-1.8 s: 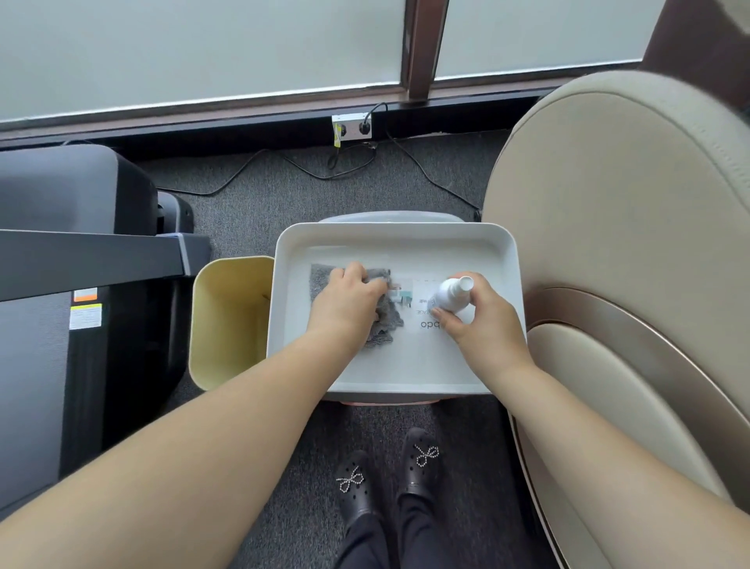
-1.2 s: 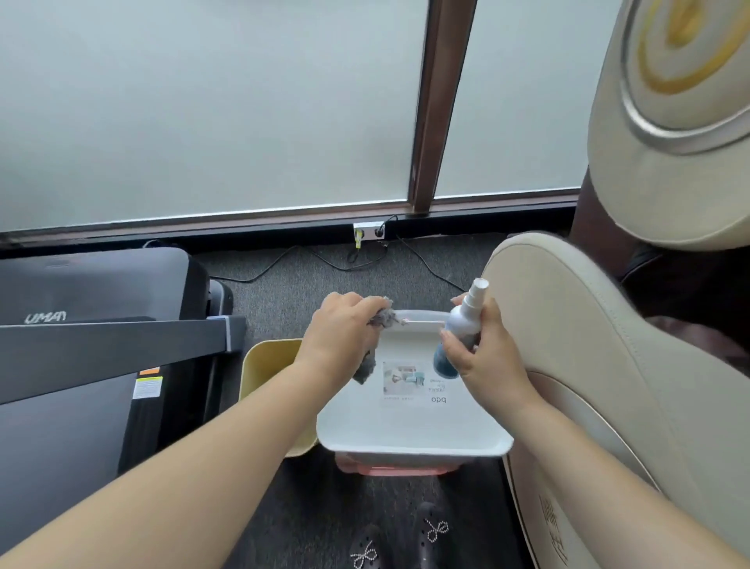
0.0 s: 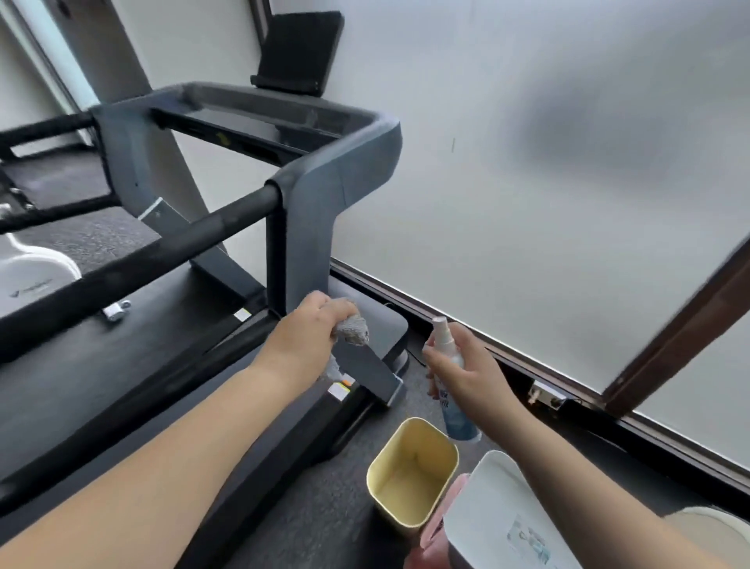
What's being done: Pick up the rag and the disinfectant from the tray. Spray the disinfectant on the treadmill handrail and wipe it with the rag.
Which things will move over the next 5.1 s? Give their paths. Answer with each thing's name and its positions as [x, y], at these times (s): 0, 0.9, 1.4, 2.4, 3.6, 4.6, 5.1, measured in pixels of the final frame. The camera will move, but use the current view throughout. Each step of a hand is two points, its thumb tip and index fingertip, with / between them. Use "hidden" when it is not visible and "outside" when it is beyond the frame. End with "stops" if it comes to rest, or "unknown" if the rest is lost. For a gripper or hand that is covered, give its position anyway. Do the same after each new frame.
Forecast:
gray rag: [348, 336] [10, 226] outside [72, 243] [152, 266] [252, 220] [188, 242]
white and blue disinfectant spray bottle: [452, 382] [172, 358] [140, 370] [222, 298] [229, 324] [258, 325] [240, 337]
left hand: [332, 325]/[357, 315] [6, 198]/[1, 198] outside [81, 218]/[73, 223] [144, 273]/[143, 229] [245, 204]/[242, 177] [178, 263]/[178, 203]
right hand: [423, 353]/[425, 347] [137, 306]/[141, 323] [71, 294]/[110, 355] [186, 226]/[197, 278] [203, 246]/[210, 301] [238, 252]/[241, 302] [215, 260]/[224, 314]

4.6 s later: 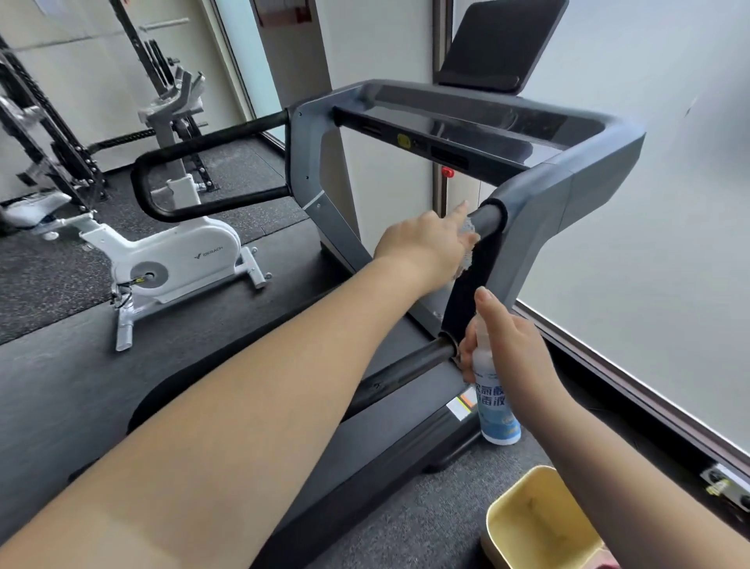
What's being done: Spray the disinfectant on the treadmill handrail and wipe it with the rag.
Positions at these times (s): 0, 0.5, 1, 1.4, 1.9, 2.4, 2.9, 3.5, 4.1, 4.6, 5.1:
gray rag: [465, 243] [407, 265] [258, 358] [304, 329] [307, 313] [283, 412] [309, 419] [441, 343] [295, 408] [342, 388] [416, 362]
white and blue disinfectant spray bottle: [492, 381] [482, 397] [461, 415] [468, 416] [446, 428] [425, 473] [442, 468] [508, 446] [434, 434] [478, 416] [517, 418]
left hand: [470, 228]/[463, 195] [398, 287]/[411, 225] [257, 373]/[269, 306] [303, 355]/[304, 282] [298, 355]/[319, 296] [263, 436]/[292, 398] [322, 441]/[310, 394] [441, 365]/[442, 323] [289, 398]/[295, 386] [340, 384]/[335, 352] [448, 358]/[434, 322]
right hand: [474, 289]/[470, 348] [460, 300]/[459, 363] [440, 316]/[438, 378] [447, 318]/[444, 381] [424, 333]/[423, 397] [390, 390]/[400, 443] [411, 391]/[417, 442] [485, 372]/[489, 423] [404, 366]/[412, 412] [455, 348]/[457, 395] [496, 344]/[493, 390]

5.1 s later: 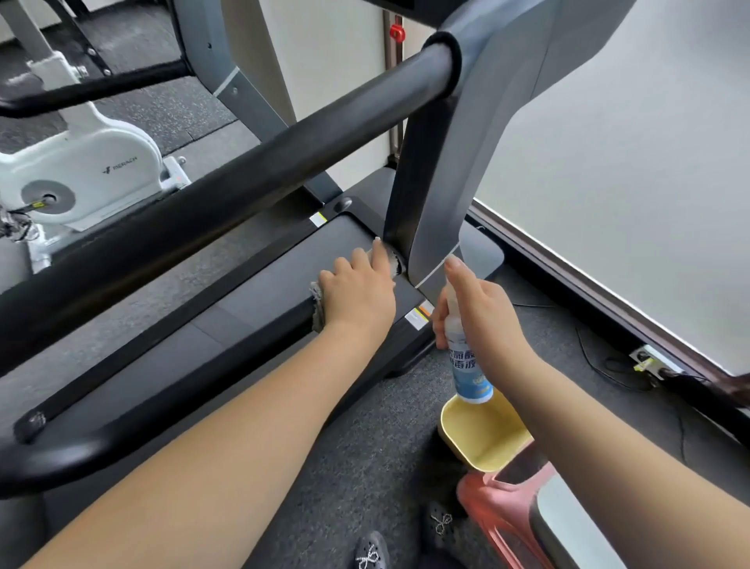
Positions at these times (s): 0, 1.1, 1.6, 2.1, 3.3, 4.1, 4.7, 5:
gray rag: [352, 285] [345, 283] [264, 338] [152, 409] outside outside outside outside
white and blue disinfectant spray bottle: [465, 346] [436, 345] [395, 373] [326, 475] outside outside outside outside
left hand: [390, 276]/[373, 234] [383, 274]/[363, 243] [262, 374]/[260, 310] [99, 451]/[138, 377] outside outside outside outside
right hand: [443, 259]/[438, 315] [408, 261]/[411, 321] [356, 289]/[367, 345] [303, 374]/[310, 431] outside outside outside outside

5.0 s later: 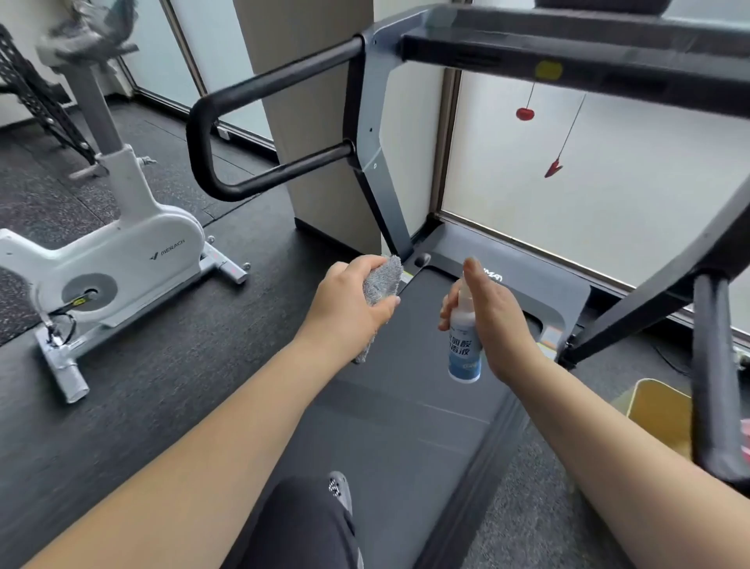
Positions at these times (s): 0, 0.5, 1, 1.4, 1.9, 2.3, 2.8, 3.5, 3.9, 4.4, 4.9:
gray rag: [381, 289] [307, 117] [303, 102] [304, 112] [300, 119] [304, 117] [328, 6] [326, 55] [267, 85] [326, 54] [348, 42]
white and blue disinfectant spray bottle: [465, 332] [367, 133] [368, 92] [326, 68] [322, 73] [345, 73] [362, 48] [362, 66] [348, 72] [370, 74] [373, 75]
left hand: [396, 290]/[387, 250] [319, 117]/[311, 90] [302, 98]/[302, 90] [303, 105]/[302, 101] [300, 115]/[300, 112] [304, 114]/[304, 110] [326, 19]/outside [319, 75]/[337, 56] [250, 113]/[279, 82] [328, 76]/[332, 41] [340, 60]/[361, 34]
right hand: [462, 258]/[452, 308] [369, 68]/[356, 115] [363, 49]/[356, 88] [306, 29]/[312, 66] [301, 44]/[308, 64] [334, 39]/[334, 63] [356, 13]/[353, 39] [355, 33]/[353, 58] [340, 36]/[339, 66] [365, 45]/[363, 66] [368, 45]/[365, 66]

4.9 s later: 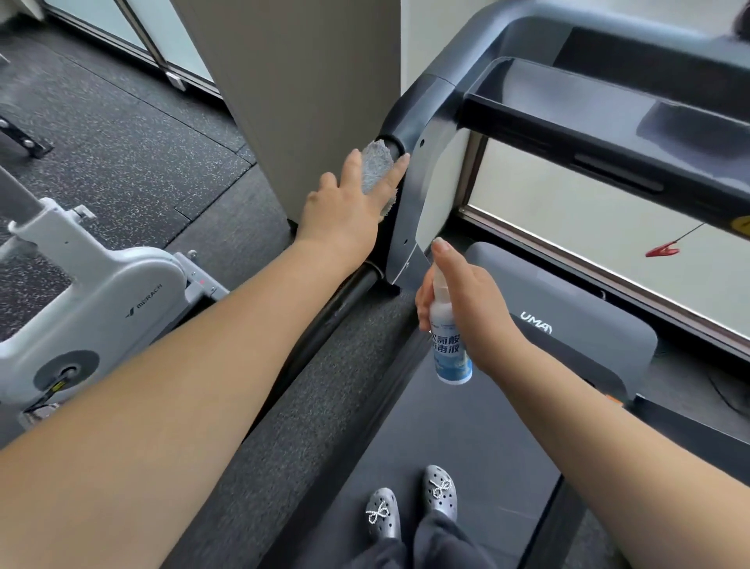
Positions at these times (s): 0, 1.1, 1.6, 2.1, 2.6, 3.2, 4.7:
gray rag: [376, 171] [142, 441] [229, 457] [260, 412] [358, 279] [323, 323] [360, 280]
white and blue disinfectant spray bottle: [449, 332] [349, 436] [322, 422] [382, 357] [433, 353] [426, 368] [443, 365]
left hand: [364, 206]/[401, 153] [127, 488]/[162, 426] [213, 501]/[244, 443] [253, 463]/[272, 403] [366, 298]/[355, 260] [331, 342]/[313, 305] [359, 305]/[348, 264]
right hand: [430, 242]/[431, 304] [322, 354]/[329, 412] [281, 362]/[295, 406] [356, 300]/[359, 336] [419, 291]/[420, 332] [410, 302]/[408, 345] [429, 305]/[429, 349]

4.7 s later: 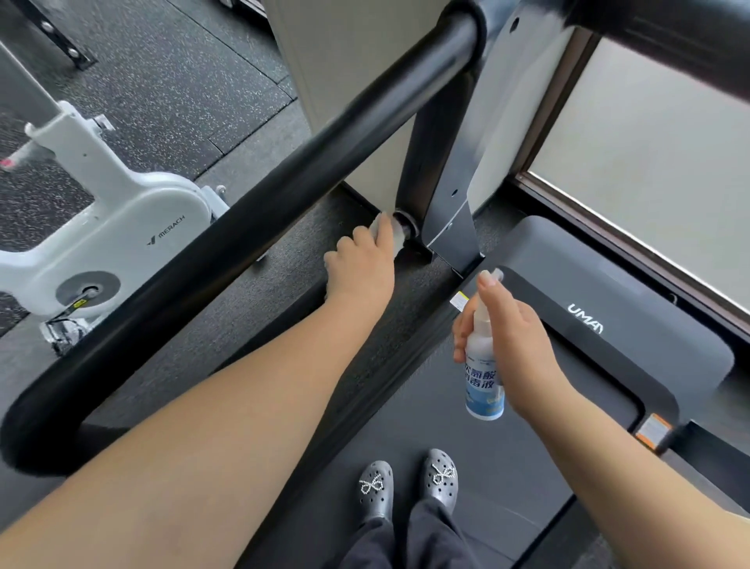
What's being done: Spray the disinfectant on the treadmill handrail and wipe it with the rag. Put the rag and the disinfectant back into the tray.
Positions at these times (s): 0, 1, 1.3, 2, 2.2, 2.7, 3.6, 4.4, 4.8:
gray rag: [388, 235] [352, 307] [330, 351] [424, 509] outside hidden hidden hidden hidden
white and blue disinfectant spray bottle: [484, 365] [503, 474] [598, 512] outside outside hidden hidden hidden hidden
left hand: [382, 266]/[376, 212] [174, 428]/[196, 388] [339, 373]/[330, 312] [431, 554]/[504, 439] outside unknown
right hand: [478, 278]/[467, 340] [496, 306]/[475, 417] [646, 329]/[566, 442] outside outside unknown

